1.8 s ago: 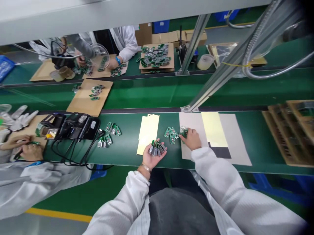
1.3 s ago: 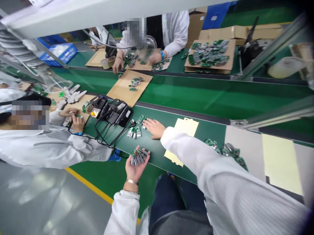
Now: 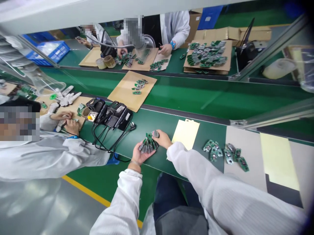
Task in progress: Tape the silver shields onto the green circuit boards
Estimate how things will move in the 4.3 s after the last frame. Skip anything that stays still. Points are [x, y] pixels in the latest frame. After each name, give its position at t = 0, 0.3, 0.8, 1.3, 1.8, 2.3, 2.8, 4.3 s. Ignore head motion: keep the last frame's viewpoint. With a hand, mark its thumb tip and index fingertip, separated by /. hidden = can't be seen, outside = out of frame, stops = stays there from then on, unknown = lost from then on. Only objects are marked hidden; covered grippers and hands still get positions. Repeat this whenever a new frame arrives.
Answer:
fanned bunch of green circuit boards: [148, 145] [152, 144] [177, 151] [238, 168] [238, 165] [236, 161] [219, 160] [267, 180]
handful of green circuit boards: [156, 134] [159, 136] [187, 144] [257, 162] [237, 149] [240, 150] [257, 159] outside
left hand: [143, 140]/[148, 140] [149, 142]/[153, 140] [174, 147]/[178, 146] [239, 162]/[246, 164] [243, 159]/[246, 158] [243, 157]/[246, 158] [222, 153]/[227, 154] [277, 175]/[288, 178]
right hand: [152, 136]/[153, 133] [155, 136]/[156, 132] [185, 142]/[185, 139] [257, 158]/[255, 155] [244, 152]/[244, 147] [246, 152]/[248, 147] [259, 153]/[257, 148] outside

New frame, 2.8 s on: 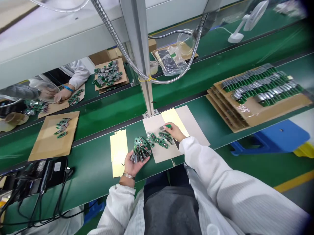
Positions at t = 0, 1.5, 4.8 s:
fanned bunch of green circuit boards: [140, 153] [165, 148] [288, 77]
handful of green circuit boards: [166, 133] [192, 139] [301, 66]
left hand: [134, 150]/[141, 146] [162, 144]/[169, 140] [289, 81]/[282, 77]
right hand: [161, 130]/[162, 126] [187, 136]/[186, 135] outside

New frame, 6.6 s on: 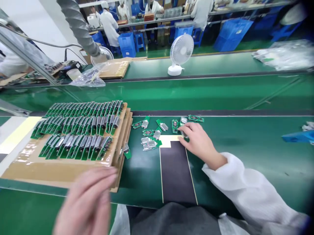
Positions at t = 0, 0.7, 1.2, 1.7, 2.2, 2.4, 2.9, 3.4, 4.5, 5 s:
green circuit board with silver shield: [127, 151] [127, 151] [127, 151] [126, 150] [126, 151] [126, 150] [138, 149] [137, 162] [140, 182] [65, 179]
green circuit board with silver shield: [151, 146] [154, 154] hidden hidden hidden hidden [150, 167] [150, 167] [153, 167] [153, 168]
right hand: [180, 135]/[177, 132] [172, 160]/[169, 149] [133, 158]/[130, 158] [129, 155]/[125, 153] [128, 154]/[126, 152] [127, 153]/[127, 146] [140, 150]/[136, 144] [139, 164]/[132, 158] [156, 173]/[151, 165] [156, 170]/[150, 164]

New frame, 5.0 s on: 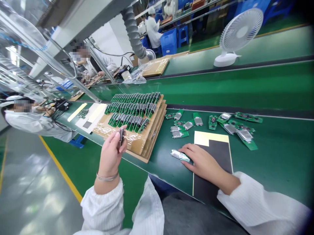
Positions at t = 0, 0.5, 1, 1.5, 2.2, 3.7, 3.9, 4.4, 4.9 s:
green circuit board with silver shield: [121, 136] [114, 126] [109, 120] [122, 118] hidden hidden hidden hidden hidden
green circuit board with silver shield: [180, 156] [181, 156] [180, 156] [185, 159] [195, 132] [198, 142] stops
yellow backing sheet with black tape: [213, 164] [213, 164] [213, 164] [213, 164] [217, 163] [218, 155] [218, 155] stops
right hand: [184, 159]/[178, 152] [185, 159]/[178, 153] [183, 159]/[178, 153] [200, 159]/[196, 155] [235, 136]/[224, 133] [219, 139]/[224, 138] [220, 139]/[222, 138] [223, 139]/[224, 141] [221, 139]/[221, 137]

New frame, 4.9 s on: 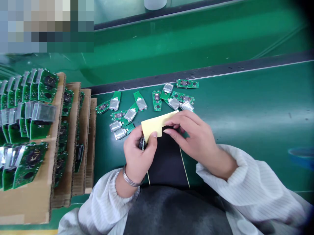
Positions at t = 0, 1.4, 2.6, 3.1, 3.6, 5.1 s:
green circuit board with silver shield: [143, 142] [152, 157] [161, 156] [162, 156] [142, 144] [152, 130]
black tape strip: hidden hidden [167, 123] [180, 113] [214, 86] hidden
left hand: [154, 132]/[153, 126] [151, 147]/[156, 143] [159, 151]/[165, 141] [158, 153]/[165, 141] [146, 133]/[155, 134] [146, 121]/[145, 120]
right hand: [166, 128]/[165, 128] [164, 126]/[163, 130] [166, 126]/[166, 113] unknown

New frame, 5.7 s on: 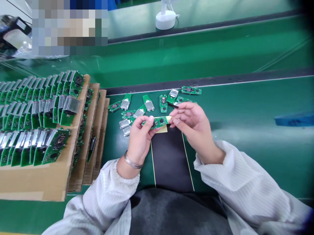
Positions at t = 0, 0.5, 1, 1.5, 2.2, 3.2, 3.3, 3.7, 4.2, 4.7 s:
green circuit board with silver shield: [158, 121] [156, 121] [148, 125] [148, 124] [161, 130] [162, 125] [156, 127] [145, 127] [150, 126] [162, 125]
black tape strip: [173, 105] [169, 117] [164, 125] [171, 119] [165, 112] [171, 123] [168, 125] [165, 125] [174, 117] [178, 120]
left hand: [154, 116]/[150, 121] [151, 115]/[153, 115] [161, 126]/[154, 113] [154, 122]/[154, 112] [160, 120]/[165, 111] [158, 120]/[159, 111] [160, 122]/[156, 109] [162, 125]/[151, 110] [156, 123]/[151, 111] [163, 123]/[158, 112]
right hand: [172, 120]/[178, 108] [168, 132]/[175, 121] [168, 124]/[166, 124] [175, 120]/[175, 122] [165, 132]/[166, 114] [173, 122]/[177, 124] [170, 126]/[174, 126] [169, 127]/[167, 119] [178, 118]/[179, 122] [180, 120]/[185, 123]

